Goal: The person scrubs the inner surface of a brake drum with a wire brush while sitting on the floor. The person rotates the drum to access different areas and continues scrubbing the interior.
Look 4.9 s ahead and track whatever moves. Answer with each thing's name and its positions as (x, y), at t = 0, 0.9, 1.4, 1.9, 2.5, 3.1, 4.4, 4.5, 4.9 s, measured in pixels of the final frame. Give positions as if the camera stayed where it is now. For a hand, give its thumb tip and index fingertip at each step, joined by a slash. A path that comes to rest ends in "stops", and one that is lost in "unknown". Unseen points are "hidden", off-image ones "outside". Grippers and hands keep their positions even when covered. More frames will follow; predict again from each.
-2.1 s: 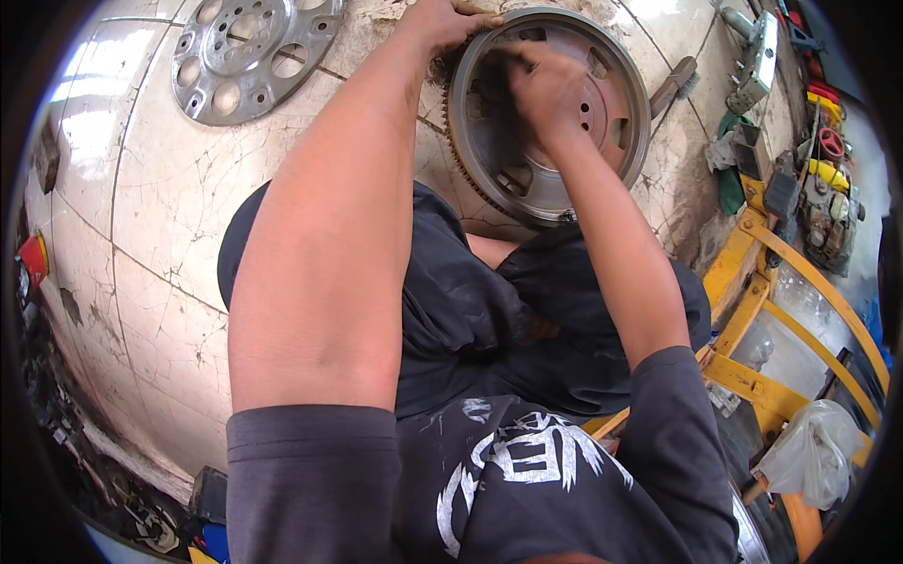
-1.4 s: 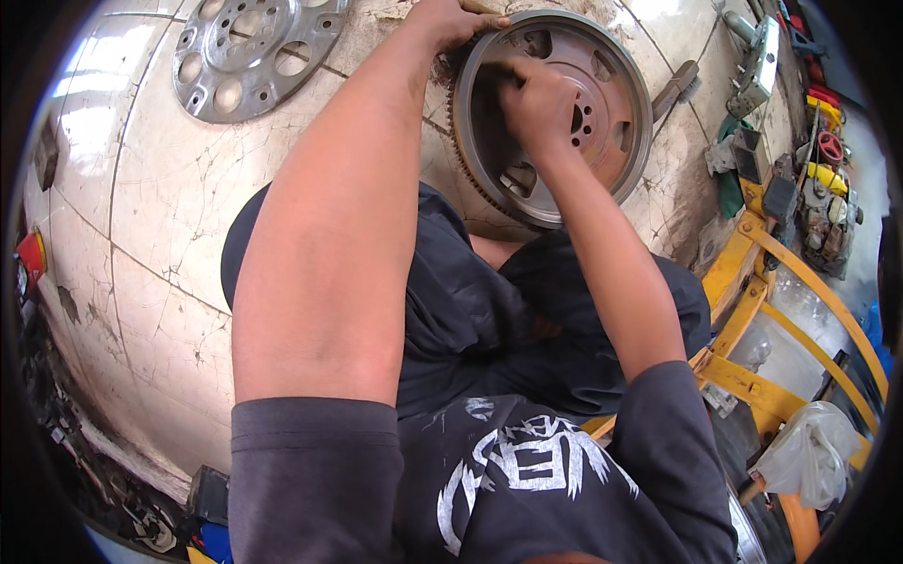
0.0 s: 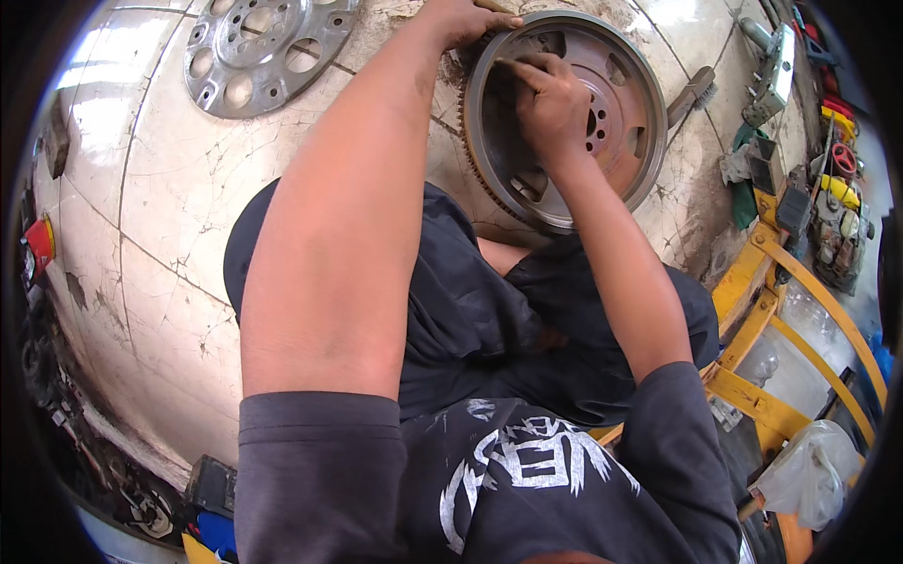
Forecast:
small dark piece of sandpaper: (505, 76) (519, 86) (522, 85) (516, 82) (528, 73) (509, 97) (538, 49) (513, 70) (534, 63)
right hand: (520, 70)/(510, 57) (516, 72)/(520, 55) (517, 71)/(521, 55) (516, 69)/(519, 58) (506, 77)/(515, 63) (504, 88)/(507, 76) (527, 51)/(529, 35) (525, 61)/(526, 47) (530, 64)/(529, 54)

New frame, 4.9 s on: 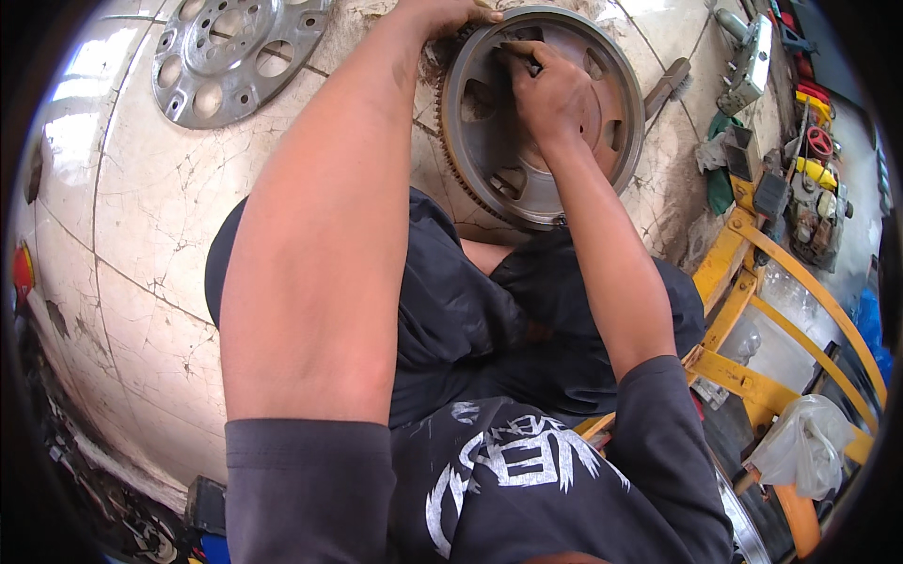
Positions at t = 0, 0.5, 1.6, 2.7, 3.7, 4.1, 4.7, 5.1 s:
small dark piece of sandpaper: (514, 59) (507, 54) (507, 89) (523, 57) (501, 70) (503, 66) (593, 109) (545, 79)
left hand: (495, 20)/(487, 16) (494, 21)/(486, 16) (495, 14)/(484, 13) (478, 5)/(472, 9) (463, 1)/(457, 4) outside/(453, 3) outside (549, 66)/(541, 52)
right hand: (510, 60)/(509, 50) (505, 51)/(510, 41) (519, 77)/(515, 65) (512, 60)/(513, 51) (503, 58)/(507, 51) (497, 69)/(498, 59) (580, 103)/(577, 99) (552, 73)/(535, 64)

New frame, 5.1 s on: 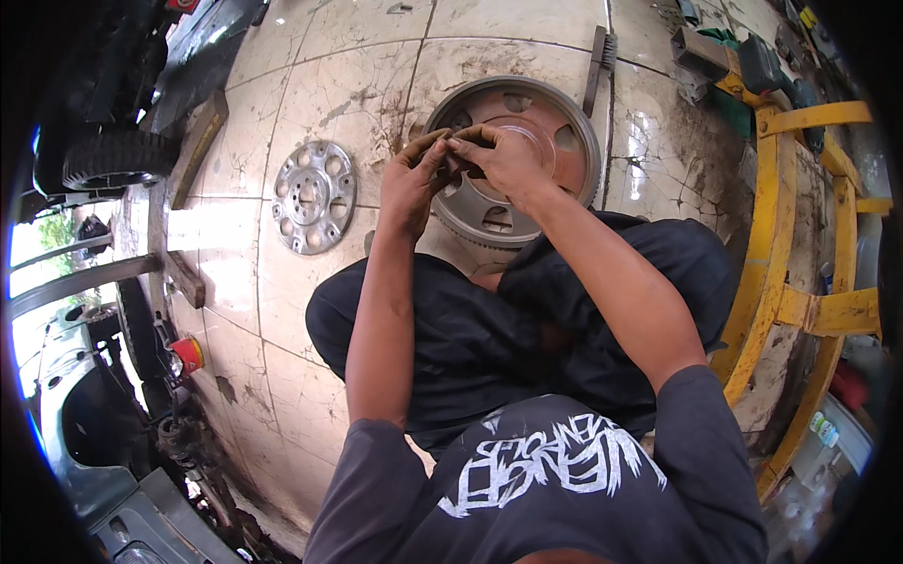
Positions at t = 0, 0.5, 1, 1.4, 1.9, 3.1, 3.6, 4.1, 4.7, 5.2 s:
left hand: (441, 144)/(445, 135) (450, 146)/(445, 143) (456, 168)/(452, 146) (456, 177)/(444, 150) unknown
right hand: (449, 145)/(448, 144) (457, 162)/(463, 147) (461, 164)/(450, 152) (484, 129)/(471, 109) (499, 111)/(483, 80) (524, 98)/(521, 73) (519, 95)/(516, 66) (524, 94)/(521, 64) (520, 89)/(517, 57) (526, 85)/(522, 56)

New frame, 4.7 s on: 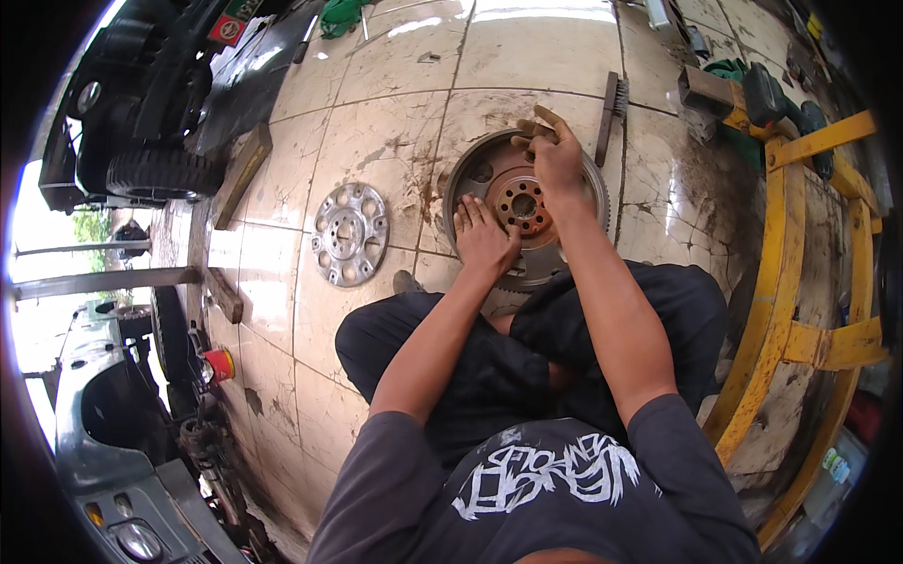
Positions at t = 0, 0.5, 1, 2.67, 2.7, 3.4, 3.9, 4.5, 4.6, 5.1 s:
small dark piece of sandpaper: (468, 203) (470, 202) (463, 188) hidden hidden (507, 166) (505, 174) (488, 202) stops
left hand: (507, 225)/(470, 195) (506, 226)/(474, 191) (499, 218)/(466, 185) (468, 219)/(466, 213) (466, 215)/(465, 208) (489, 158)/(490, 142) (492, 162)/(491, 156) (455, 159)/(457, 157) stops
right hand: (534, 141)/(532, 110) (539, 137)/(535, 108) (535, 140)/(529, 109) (526, 149)/(521, 130) (523, 151)/(519, 132) (511, 158)/(504, 156) (505, 162)/(509, 156) (489, 202)/(484, 192) (487, 200)/(485, 188) (496, 204)/(497, 193)

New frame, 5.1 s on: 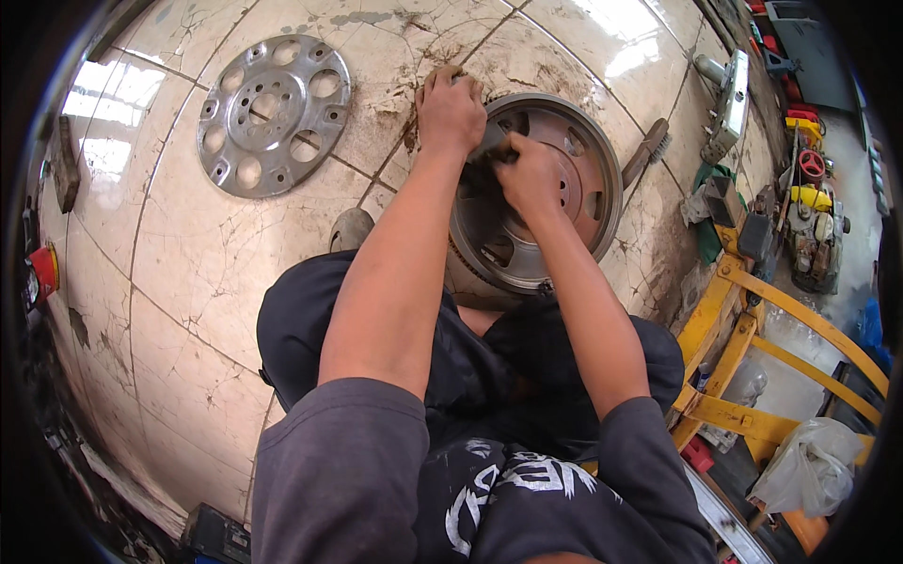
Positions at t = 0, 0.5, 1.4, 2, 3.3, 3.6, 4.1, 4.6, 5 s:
small dark piece of sandpaper: (495, 155) (503, 161) (504, 162) (490, 156) (501, 142) (510, 142) (511, 146) (519, 145) (516, 140)
left hand: (479, 86)/(472, 82) (481, 87)/(475, 84) (474, 75)/(471, 67) (469, 73)/(466, 60) stops
right hand: (496, 164)/(503, 152) (500, 165)/(506, 156) (497, 165)/(501, 155) (486, 158)/(490, 150) (498, 142)/(505, 117) (502, 139)/(510, 124) (507, 139)/(505, 131) (507, 140)/(510, 132) (499, 141)/(510, 127)

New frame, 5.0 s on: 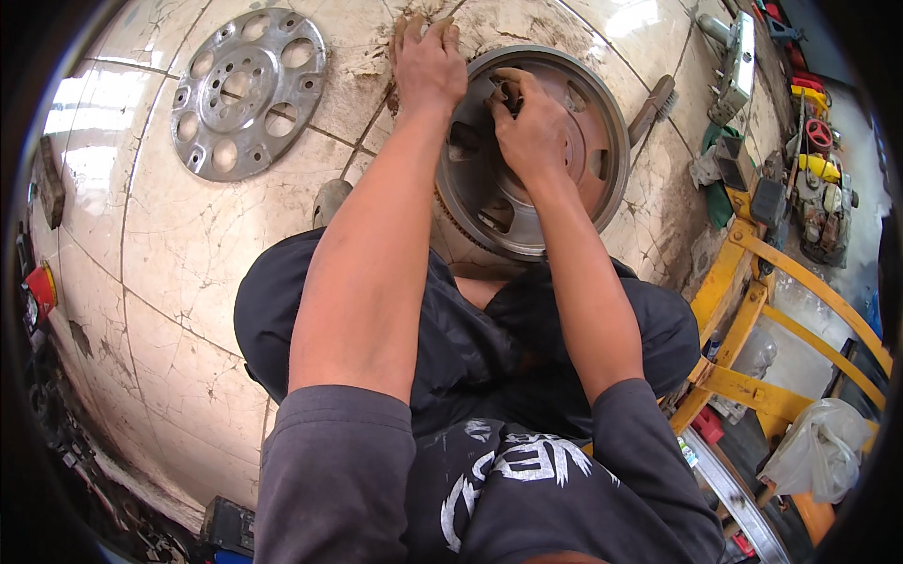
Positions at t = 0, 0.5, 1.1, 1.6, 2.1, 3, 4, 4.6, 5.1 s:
small dark piece of sandpaper: (506, 94) (478, 101) (478, 105) (480, 122) (479, 119) (498, 128) (497, 104) (488, 132) (501, 148)
right hand: (488, 97)/(499, 81) (487, 110)/(481, 96) (488, 108)/(482, 102) (490, 121)/(486, 111) (493, 120)/(484, 103) (504, 121)/(497, 108) (508, 112)/(501, 106) (506, 125)/(497, 110) (503, 146)/(498, 132)

